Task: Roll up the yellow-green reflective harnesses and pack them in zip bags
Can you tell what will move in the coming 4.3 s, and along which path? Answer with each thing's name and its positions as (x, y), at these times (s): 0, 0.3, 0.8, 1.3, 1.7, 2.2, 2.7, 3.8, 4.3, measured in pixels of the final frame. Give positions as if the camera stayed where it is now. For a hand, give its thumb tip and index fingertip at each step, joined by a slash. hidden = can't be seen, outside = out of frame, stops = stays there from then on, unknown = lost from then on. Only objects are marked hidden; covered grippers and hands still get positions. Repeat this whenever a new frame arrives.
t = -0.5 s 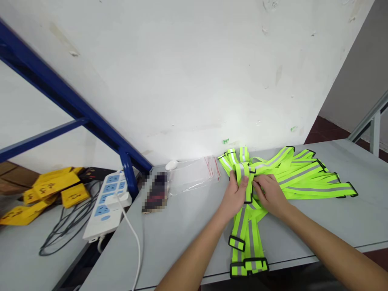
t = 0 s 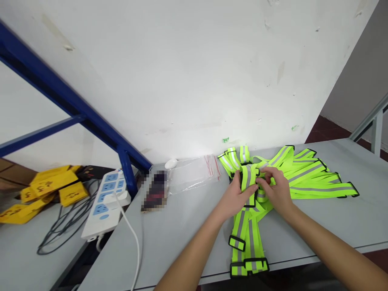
yellow-green reflective harness: (250, 181) (251, 183) (250, 179) (247, 168) (244, 169) (244, 168) (240, 167) (266, 202) (300, 228)
left hand: (257, 184)/(251, 170) (259, 187)/(249, 166) (252, 180)/(243, 162) (239, 171)/(232, 158) (227, 165)/(221, 159) (220, 164)/(214, 159) (219, 162)/(214, 159) (269, 214)/(271, 211) (303, 262)/(299, 221)
right hand: (259, 176)/(260, 173) (259, 176)/(253, 178) (259, 179)/(259, 162) (267, 166)/(261, 157) (274, 169)/(275, 152) (280, 172)/(280, 161) (287, 167)/(277, 165) (273, 226)/(257, 208) (310, 244)/(301, 230)

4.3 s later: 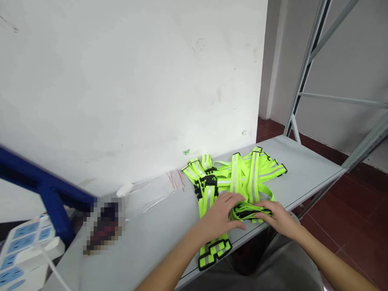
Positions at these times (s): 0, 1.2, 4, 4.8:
yellow-green reflective harness: (247, 206) (248, 171) (241, 181) (232, 178)
left hand: (248, 228)/(246, 201) (244, 203)/(253, 179) (234, 181)/(234, 178) (229, 182)/(225, 179)
right hand: (255, 215)/(251, 209) (245, 172)/(247, 170) (237, 186)/(233, 186) (237, 180)/(237, 168)

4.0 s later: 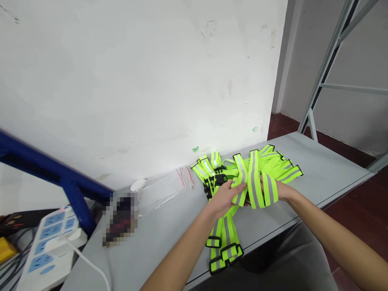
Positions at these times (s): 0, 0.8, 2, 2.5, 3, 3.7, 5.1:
yellow-green reflective harness: (255, 184) (245, 180) (246, 198) (247, 196) (224, 179) (232, 180) (227, 186)
left hand: (247, 183)/(246, 179) (242, 184)/(236, 179) (233, 202)/(243, 190) (235, 201)/(241, 183) (211, 183)/(220, 175) (221, 190)/(225, 180) (215, 190)/(222, 179)
right hand: (251, 190)/(246, 189) (251, 184)/(250, 169) (247, 180)/(239, 168) (237, 184)/(228, 181) (230, 173)/(221, 162) (242, 159)/(242, 159) (247, 158)/(237, 171)

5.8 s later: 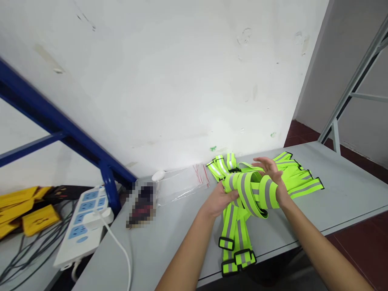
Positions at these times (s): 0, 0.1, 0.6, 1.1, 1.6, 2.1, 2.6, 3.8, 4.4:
yellow-green reflective harness: (251, 191) (250, 191) (243, 164) (245, 156) (246, 182) (246, 177) (247, 194) (239, 181) (235, 178)
left hand: (239, 193)/(246, 181) (239, 189)/(246, 179) (229, 159)/(236, 157) (237, 148)/(243, 157) (237, 163)/(235, 161) (243, 189)/(247, 192) (256, 193)/(252, 194) (233, 172)/(231, 168) (228, 172)/(211, 165)
right hand: (279, 171)/(260, 161) (261, 188)/(252, 166) (247, 184)/(246, 190) (239, 184)/(233, 178) (248, 193)/(240, 191) (257, 161)/(244, 168) (238, 171)/(232, 170) (238, 167)/(236, 160) (237, 178)/(235, 172)

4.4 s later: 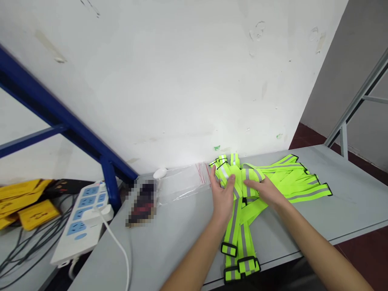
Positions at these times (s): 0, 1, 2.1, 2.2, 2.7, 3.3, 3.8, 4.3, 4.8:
yellow-green reflective harness: (241, 179) (245, 189) (249, 178) (250, 176) (248, 177) (247, 176) stops
left hand: (234, 174)/(216, 165) (236, 178)/(242, 177) (242, 191)/(248, 185) (245, 190)/(248, 185) (249, 180)/(248, 178) (247, 180)/(248, 178) (245, 183)/(245, 176) (244, 180)/(245, 181) (246, 179)/(244, 177)
right hand: (244, 180)/(240, 173) (250, 189)/(247, 179) (256, 172)/(256, 166) (258, 170)/(259, 164) (252, 174)/(254, 161) (251, 176)/(249, 172) (250, 180)/(266, 153) (249, 179)/(249, 176) (247, 180)/(245, 173)

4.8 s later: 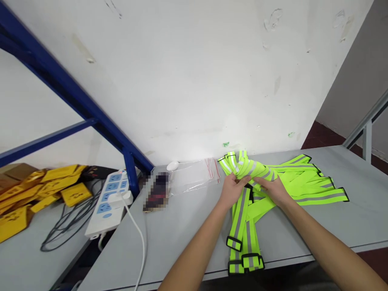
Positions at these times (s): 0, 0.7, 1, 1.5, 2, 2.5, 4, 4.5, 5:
yellow-green reflective harness: (255, 171) (255, 177) (259, 174) (277, 204) (276, 197) (273, 198) (263, 185) (262, 182) (262, 179)
clear zip bag: (195, 175) (191, 177) (199, 166) (247, 177) (250, 168) (245, 168) (244, 165) (246, 166) (250, 167)
left hand: (253, 176)/(252, 174) (208, 175)/(207, 177) (216, 172)/(218, 172) (250, 184)/(249, 189) (252, 184)/(256, 180) (251, 184)/(255, 182) (260, 187)/(259, 190) (260, 193)/(260, 196) (264, 193)/(262, 198)
right hand: (254, 178)/(253, 170) (256, 183)/(256, 174) (261, 182)/(262, 170) (286, 213)/(281, 202) (290, 203)/(282, 192) (288, 204)/(275, 196) (274, 193)/(260, 182) (276, 194)/(263, 178) (275, 191)/(263, 174)

